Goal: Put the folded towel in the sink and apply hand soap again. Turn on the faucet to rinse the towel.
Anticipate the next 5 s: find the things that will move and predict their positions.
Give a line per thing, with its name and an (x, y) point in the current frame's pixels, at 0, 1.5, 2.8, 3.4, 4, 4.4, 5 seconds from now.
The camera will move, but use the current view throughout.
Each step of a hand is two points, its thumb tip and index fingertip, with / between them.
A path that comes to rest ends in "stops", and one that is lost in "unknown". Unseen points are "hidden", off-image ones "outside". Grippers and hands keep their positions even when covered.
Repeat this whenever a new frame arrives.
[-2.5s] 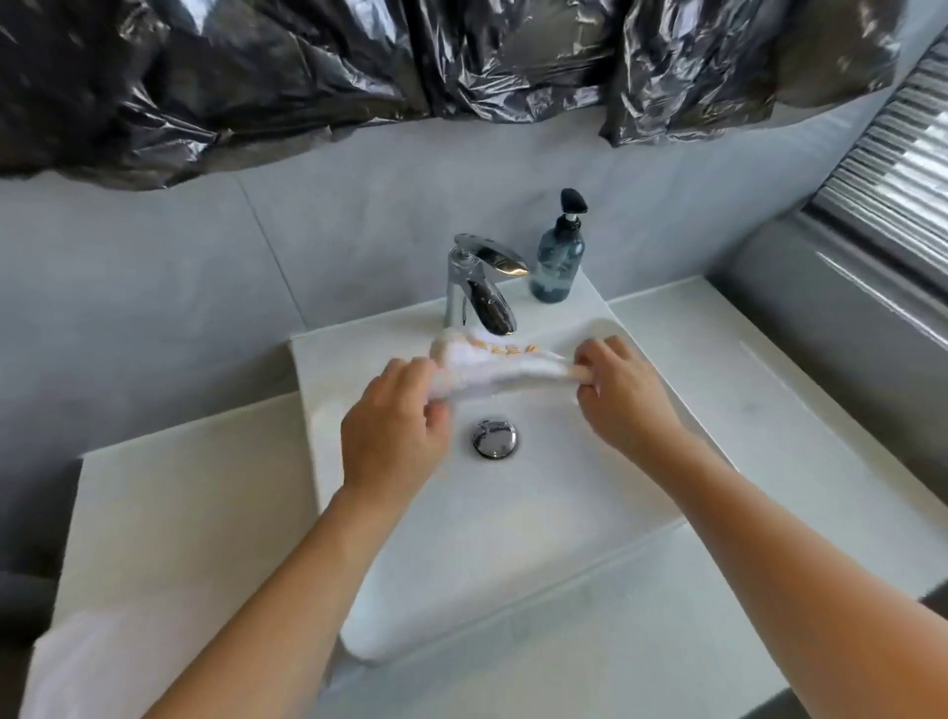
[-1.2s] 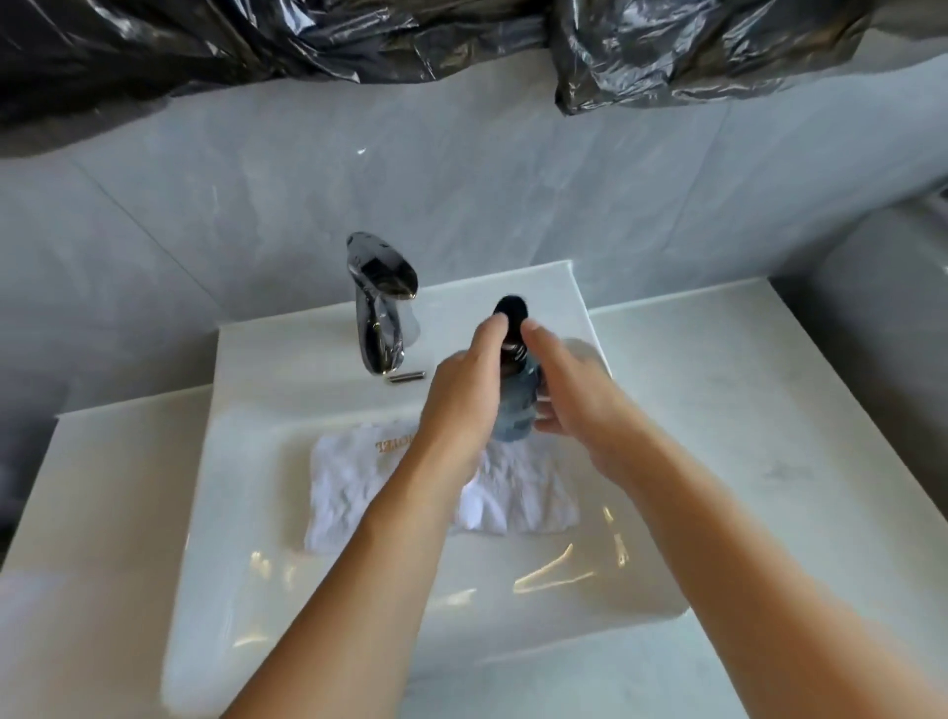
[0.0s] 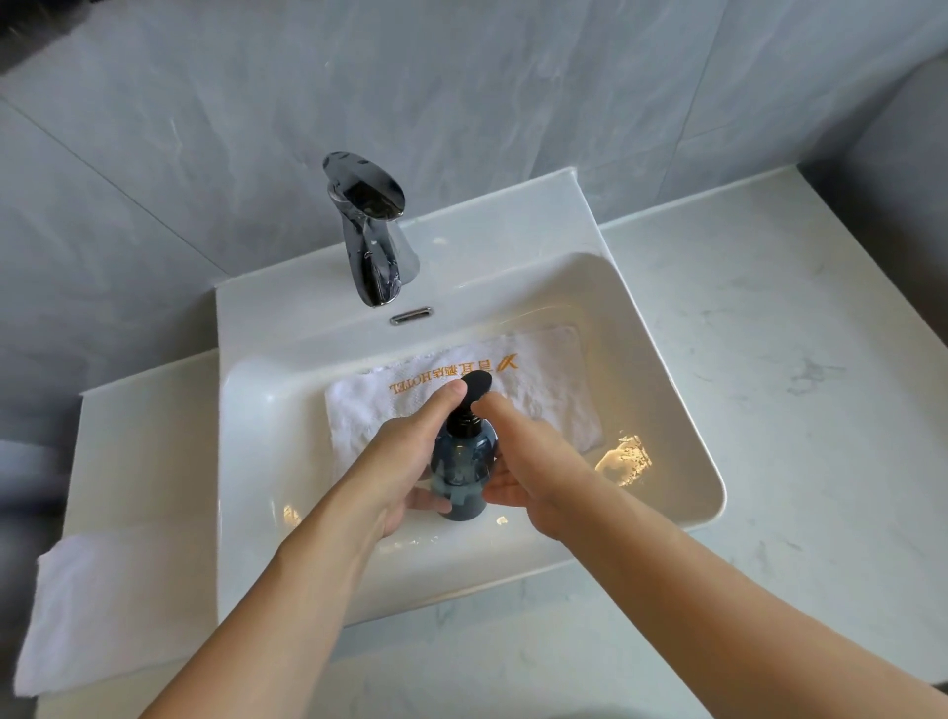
white towel with orange lettering: (474, 374) (474, 374) (439, 422) (460, 454) (434, 473) (432, 462) (433, 470)
blue soap pump bottle: (464, 457) (534, 147) (533, 159) stops
left hand: (464, 380)/(483, 426) (542, 105)/(519, 149) (363, 365)/(374, 343) (423, 376)/(426, 343) (420, 382)/(413, 370) (415, 366)/(417, 368) (406, 365)/(401, 372)
right hand: (470, 406)/(466, 442) (594, 189)/(579, 161) (518, 373)/(507, 341) (494, 376)/(512, 379) (458, 381)/(449, 374) (449, 350)/(462, 359) (449, 402)/(456, 370)

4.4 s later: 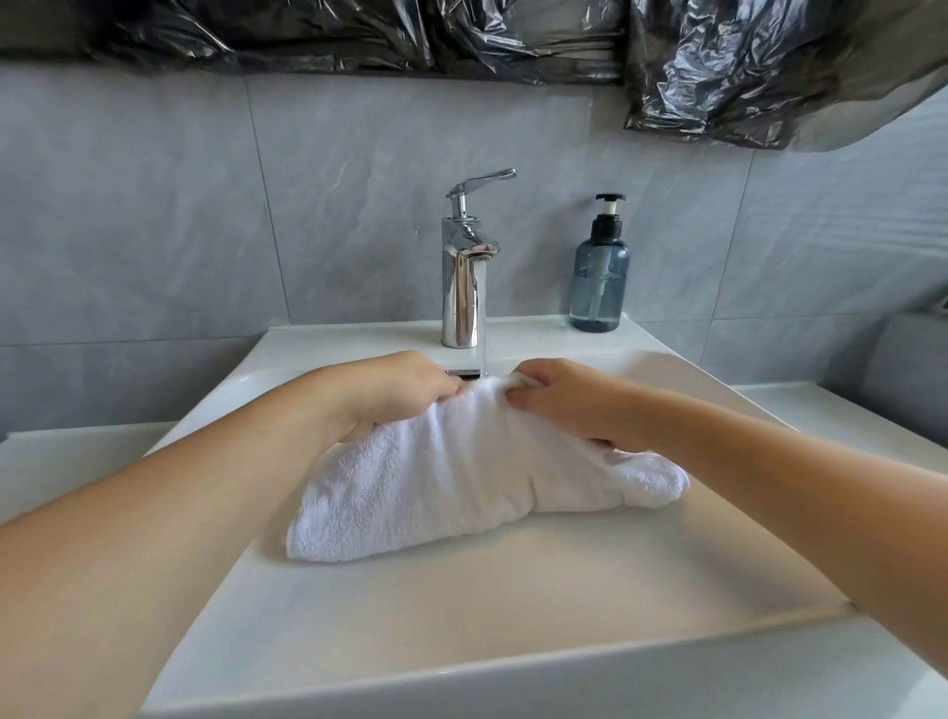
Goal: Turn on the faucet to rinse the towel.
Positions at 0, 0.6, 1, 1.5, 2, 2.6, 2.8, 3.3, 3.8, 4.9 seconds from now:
white towel with orange lettering: (481, 463) (481, 466) (489, 477) (490, 475) (496, 489) (491, 502) (480, 497) (484, 501) (489, 495) (501, 458)
left hand: (468, 392)/(461, 414) (453, 400)/(446, 405) (494, 401)/(465, 429) (485, 415)/(468, 436) (479, 433)/(464, 458) (483, 439)/(456, 470) (465, 433)/(439, 464) (449, 442)/(445, 468) (459, 443)/(457, 465) (466, 418)/(452, 418)
right hand: (509, 387)/(521, 405) (499, 444)/(506, 433) (505, 431)/(505, 449) (510, 411)/(523, 423) (508, 446)/(516, 455) (505, 442)/(517, 456) (494, 445)/(512, 462) (481, 450)/(488, 468) (484, 438)/(494, 456) (487, 414)/(510, 437)

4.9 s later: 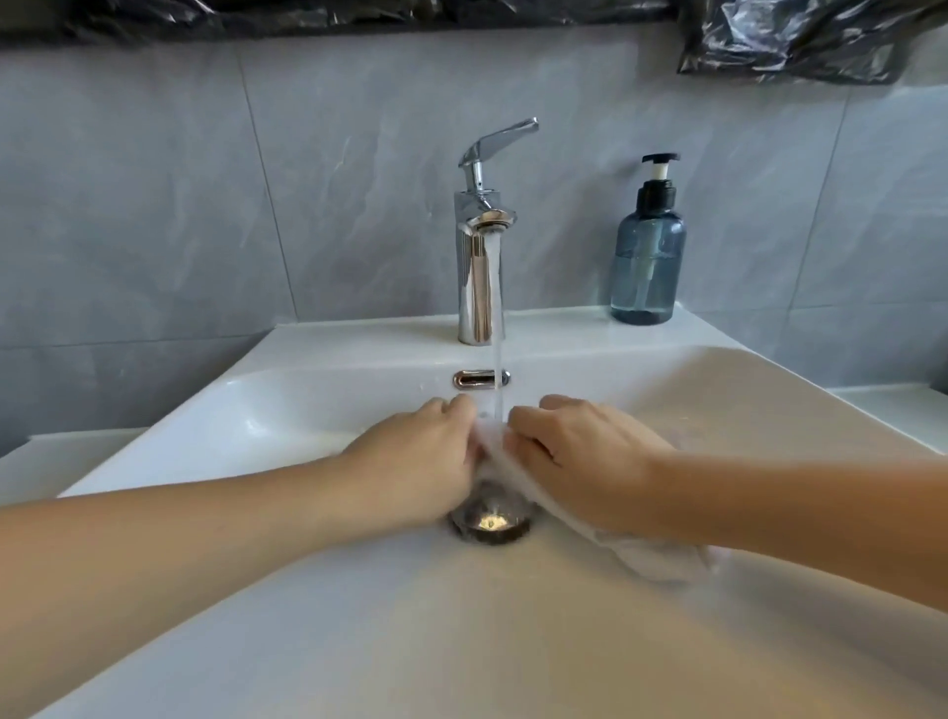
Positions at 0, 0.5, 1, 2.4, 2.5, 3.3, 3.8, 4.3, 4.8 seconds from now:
white towel with orange lettering: (518, 482) (521, 465) (514, 440) (515, 530) (513, 532) (506, 542) (489, 548) (502, 562) (504, 563)
left hand: (482, 428)/(466, 428) (511, 413)/(491, 406) (477, 374)/(464, 375) (493, 411)/(493, 412) (501, 444)/(496, 450) (497, 454)/(472, 476) (508, 458)/(468, 469) (508, 470)/(484, 494) (504, 470)/(470, 475)
right hand: (505, 424)/(533, 452) (525, 444)/(526, 413) (523, 434)/(530, 417) (556, 460)/(554, 439) (552, 464)/(552, 469) (521, 450)/(535, 457) (544, 466)/(539, 467) (537, 451)/(541, 492) (542, 466)/(565, 480)

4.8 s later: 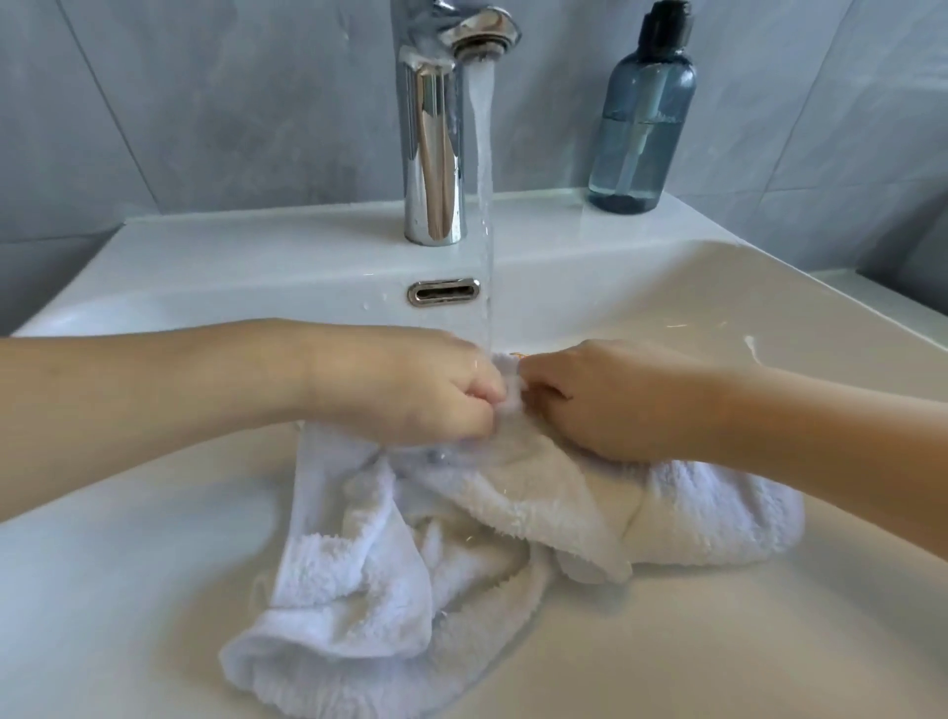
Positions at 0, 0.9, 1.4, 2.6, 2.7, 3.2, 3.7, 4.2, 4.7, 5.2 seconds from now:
white towel with orange lettering: (492, 507) (502, 482) (530, 473) (513, 482) (514, 493) (485, 449) (522, 472) (535, 485) (501, 430) (521, 467)
left hand: (481, 400)/(443, 413) (426, 391)/(404, 391) (500, 410)/(453, 379) (466, 370)/(445, 369) (468, 388)/(463, 372) (414, 379)/(422, 326) (485, 407)/(469, 411) (479, 406)/(460, 412) (342, 311)/(333, 302) (437, 371)/(424, 376)
right hand: (526, 393)/(559, 411) (568, 366)/(546, 350) (524, 343)/(530, 351) (501, 369)/(514, 379) (511, 348)/(526, 361) (486, 355)/(503, 361) (490, 385)/(488, 375) (487, 378)/(506, 382) (541, 360)/(522, 360) (474, 388)/(473, 381)

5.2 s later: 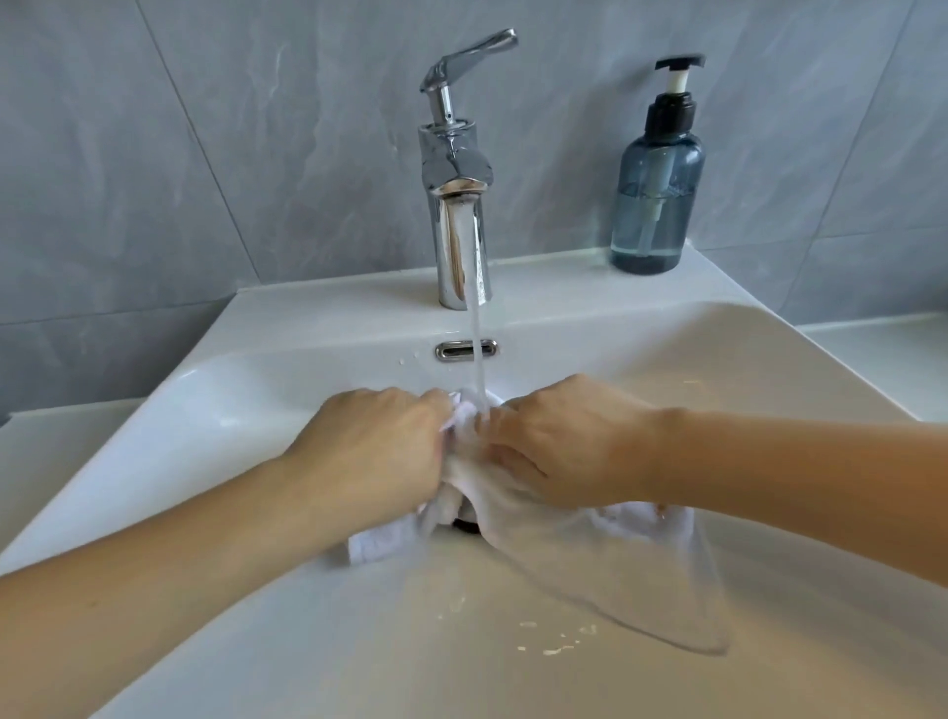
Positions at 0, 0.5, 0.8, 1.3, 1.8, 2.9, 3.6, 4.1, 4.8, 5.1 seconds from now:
white towel with orange lettering: (518, 511) (516, 511) (518, 501) (533, 494) (548, 499) (565, 515) (564, 512) (549, 509) (562, 540) (550, 508)
left hand: (450, 423)/(441, 426) (426, 426)/(442, 415) (478, 417)/(415, 463) (427, 424)/(412, 417) (447, 415)/(427, 425) (482, 452)/(469, 456) (459, 431)/(441, 442) (409, 451)/(440, 439) (462, 464)/(468, 445) (441, 415)/(420, 388)
right hand: (479, 440)/(483, 432) (487, 448)/(498, 445) (504, 414)/(503, 438) (492, 412)/(530, 398) (494, 431)/(508, 406) (513, 425)/(531, 426) (507, 413)/(542, 419) (515, 399)/(551, 403) (523, 491)/(538, 478) (515, 398)/(541, 355)

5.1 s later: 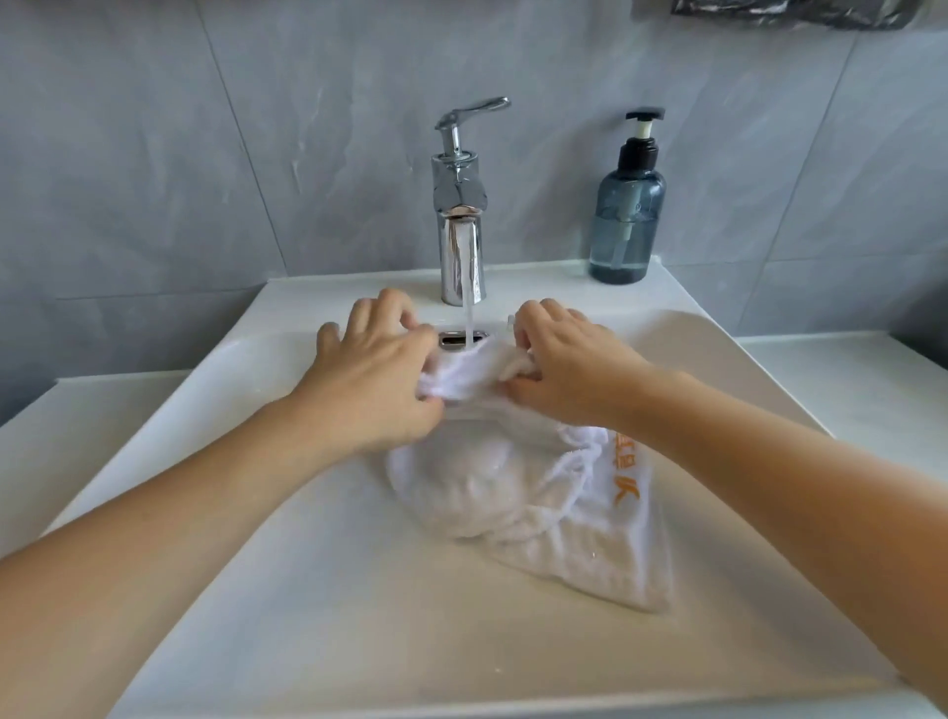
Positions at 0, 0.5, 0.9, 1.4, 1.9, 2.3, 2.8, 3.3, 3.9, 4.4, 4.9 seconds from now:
white towel with orange lettering: (521, 467) (516, 478) (518, 489) (527, 489) (538, 502) (530, 488) (528, 496) (513, 475) (518, 493) (480, 492) (501, 486)
left hand: (438, 389)/(422, 366) (428, 327)/(413, 340) (427, 360)/(433, 336) (420, 405)/(437, 381) (462, 389)/(449, 410) (451, 411)/(424, 404) (438, 392)/(427, 408) (385, 378)/(406, 367) (439, 422)/(464, 389) (413, 381)/(439, 362) (448, 401)/(436, 397)
right hand: (498, 378)/(522, 345) (512, 413)/(505, 379) (485, 404)/(479, 371) (516, 395)/(501, 392) (517, 408)/(503, 397) (500, 394)/(510, 415) (492, 415)/(503, 429) (564, 469)/(573, 424) (506, 426)/(525, 412) (468, 470)/(495, 419) (499, 431)/(512, 436)

